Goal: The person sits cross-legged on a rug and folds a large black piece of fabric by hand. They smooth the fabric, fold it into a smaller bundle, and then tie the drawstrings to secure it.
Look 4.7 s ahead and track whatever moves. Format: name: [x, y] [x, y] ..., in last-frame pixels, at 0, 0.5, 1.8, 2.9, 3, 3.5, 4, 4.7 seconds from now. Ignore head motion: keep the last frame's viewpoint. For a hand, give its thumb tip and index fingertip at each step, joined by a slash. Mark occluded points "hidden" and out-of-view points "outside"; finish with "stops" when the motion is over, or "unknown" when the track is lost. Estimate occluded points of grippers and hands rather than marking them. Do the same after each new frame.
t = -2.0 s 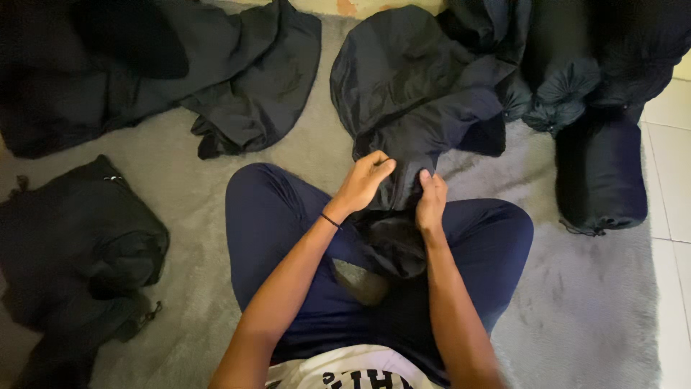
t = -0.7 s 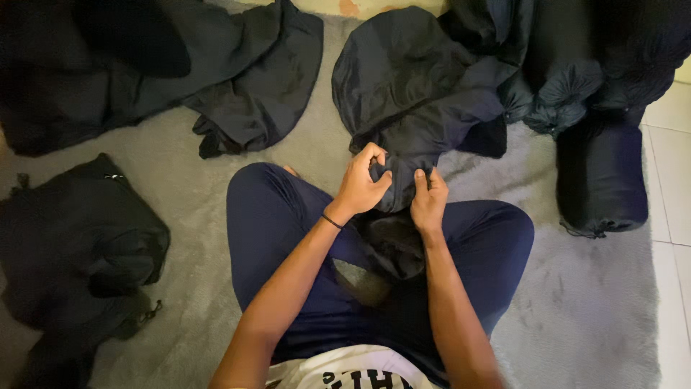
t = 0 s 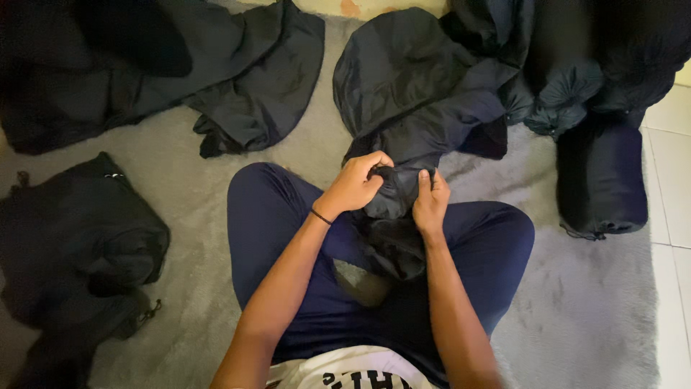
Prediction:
left hand: [378, 180]/[392, 174] [377, 179]/[385, 173] [366, 147]/[367, 154] [404, 189]/[398, 172] [404, 188]/[398, 173] [401, 186]/[399, 181] stops
right hand: [429, 171]/[419, 185] [423, 172]/[421, 196] [410, 176]/[410, 197] [406, 175]/[406, 181] [413, 174]/[408, 182] [405, 176]/[405, 186] stops

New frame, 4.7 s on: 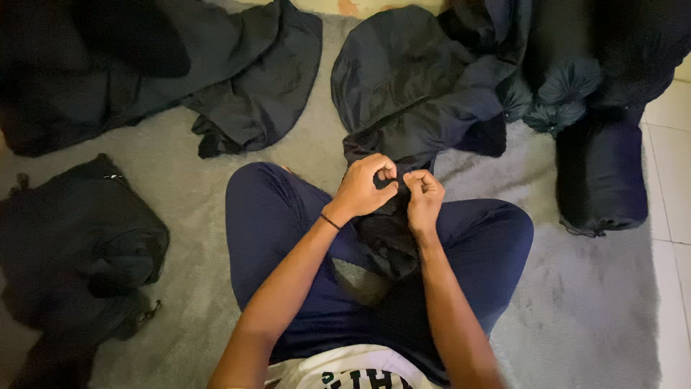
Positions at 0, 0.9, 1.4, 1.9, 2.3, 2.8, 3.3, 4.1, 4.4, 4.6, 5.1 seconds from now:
left hand: [402, 188]/[393, 183] [392, 194]/[387, 190] [392, 193]/[385, 190] [391, 191]/[382, 191] [395, 188]/[383, 192] [390, 188]/[383, 192] [401, 190]/[392, 194] [396, 192]/[385, 195] [394, 190]/[389, 194] [388, 192]/[386, 194] [394, 179]/[390, 178]
right hand: [409, 178]/[408, 185] [407, 178]/[407, 188] [408, 176]/[408, 187] [406, 177]/[406, 187] [407, 176]/[407, 187] [407, 176]/[407, 187] [412, 178]/[413, 187] [410, 176]/[408, 188] [413, 176]/[411, 187] [411, 175]/[410, 187] [408, 175]/[412, 168]

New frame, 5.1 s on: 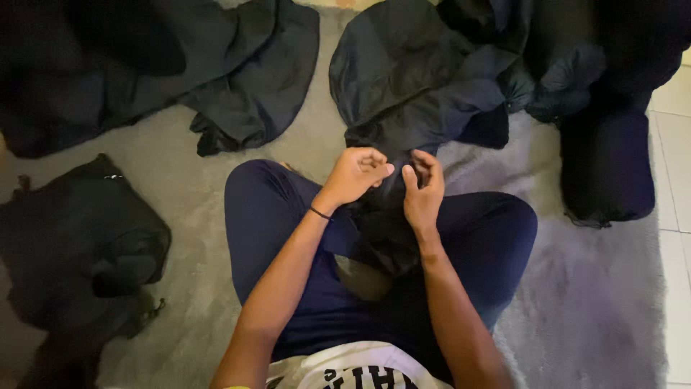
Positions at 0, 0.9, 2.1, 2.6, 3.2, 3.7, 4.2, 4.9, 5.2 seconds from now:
large black fabric: [410, 111] [413, 111] [414, 112] [413, 111] [415, 111] [408, 132] [393, 142] [395, 134] [386, 136]
left hand: [394, 174]/[389, 173] [388, 170]/[391, 166] [386, 181]/[388, 174] [384, 180]/[389, 174] [391, 193]/[385, 190] [301, 227]/[300, 223] [166, 191]/[170, 196] [370, 187]/[359, 193] [284, 155]/[285, 149]
right hand: [408, 170]/[412, 162] [403, 176]/[399, 188] [406, 173]/[404, 171] [398, 174]/[401, 173] [414, 173]/[415, 181] [453, 160]/[453, 168] [507, 151]/[506, 155] [414, 153]/[419, 156] [461, 99]/[466, 101]

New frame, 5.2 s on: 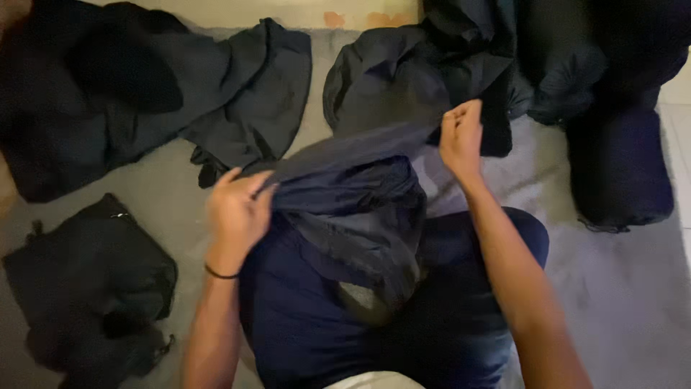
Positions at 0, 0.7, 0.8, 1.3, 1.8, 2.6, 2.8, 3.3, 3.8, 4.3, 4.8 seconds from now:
large black fabric: [378, 160] [388, 125] [389, 124] [373, 132] [363, 131] [359, 125] [369, 122] [374, 124] [361, 127] [362, 138] [361, 150]
left hand: [275, 189]/[276, 183] [373, 152]/[367, 136] [387, 158]/[377, 155] [316, 127]/[309, 138] [235, 114]/[238, 128] [408, 140]/[405, 137] [453, 124]/[452, 127] [457, 123]/[451, 123] [418, 141]/[400, 108] [307, 146]/[305, 153] [302, 162]/[291, 160]
right hand: [453, 115]/[458, 116] [406, 145]/[412, 145] [400, 152]/[403, 152] [480, 111]/[483, 108] [525, 109]/[529, 116] [480, 117]/[497, 97] [478, 116]/[494, 99] [485, 115]/[503, 102] [488, 116]/[503, 100] [448, 134]/[471, 109] [382, 183]/[383, 175]

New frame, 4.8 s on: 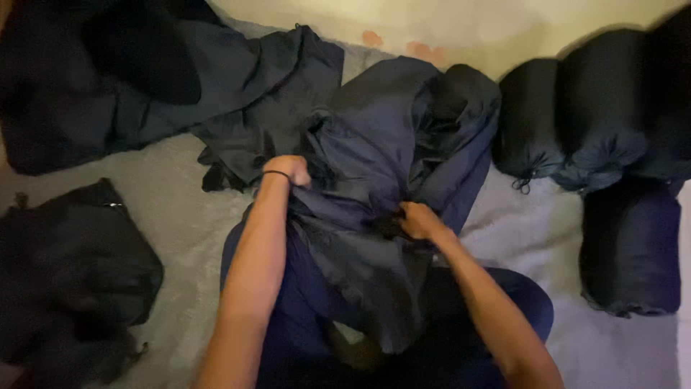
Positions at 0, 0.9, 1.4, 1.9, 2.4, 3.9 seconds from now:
large black fabric: [378, 184] [419, 153] [424, 148] [437, 132] [441, 136] [440, 139]
left hand: [315, 187]/[304, 180] [366, 197]/[333, 177] [379, 219]/[381, 204] [427, 201]/[410, 137] [432, 236]/[414, 163] [408, 223]/[405, 219]
right hand: [393, 220]/[394, 211] [380, 233]/[392, 198] [499, 166]/[498, 167] [405, 219]/[414, 211] [413, 232]/[422, 223] [413, 226]/[413, 228]

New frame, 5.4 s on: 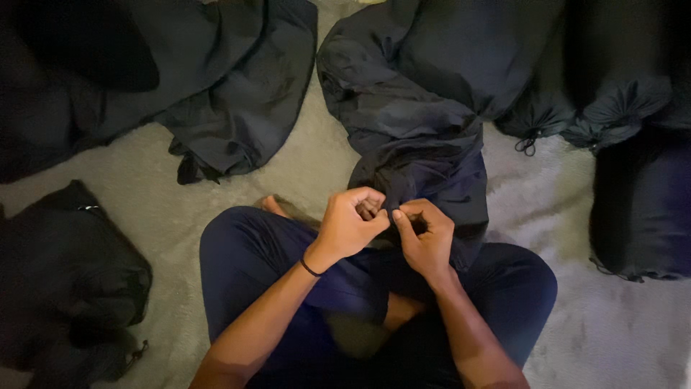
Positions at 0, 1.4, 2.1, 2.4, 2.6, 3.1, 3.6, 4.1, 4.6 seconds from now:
left hand: [385, 217]/[387, 211] [388, 211]/[391, 208] [367, 191]/[375, 199] [391, 207]/[394, 215] [397, 218]/[392, 219] [404, 235]/[390, 227] [383, 196]/[383, 214] [393, 215]/[392, 228] [385, 200]/[399, 218]
right hand: [399, 214]/[399, 217] [403, 215]/[404, 217] [393, 225]/[397, 238] [414, 210]/[410, 233] [414, 208]/[412, 230] [433, 208]/[424, 227] [394, 221]/[400, 242] [411, 210]/[413, 235] [404, 217]/[407, 240]

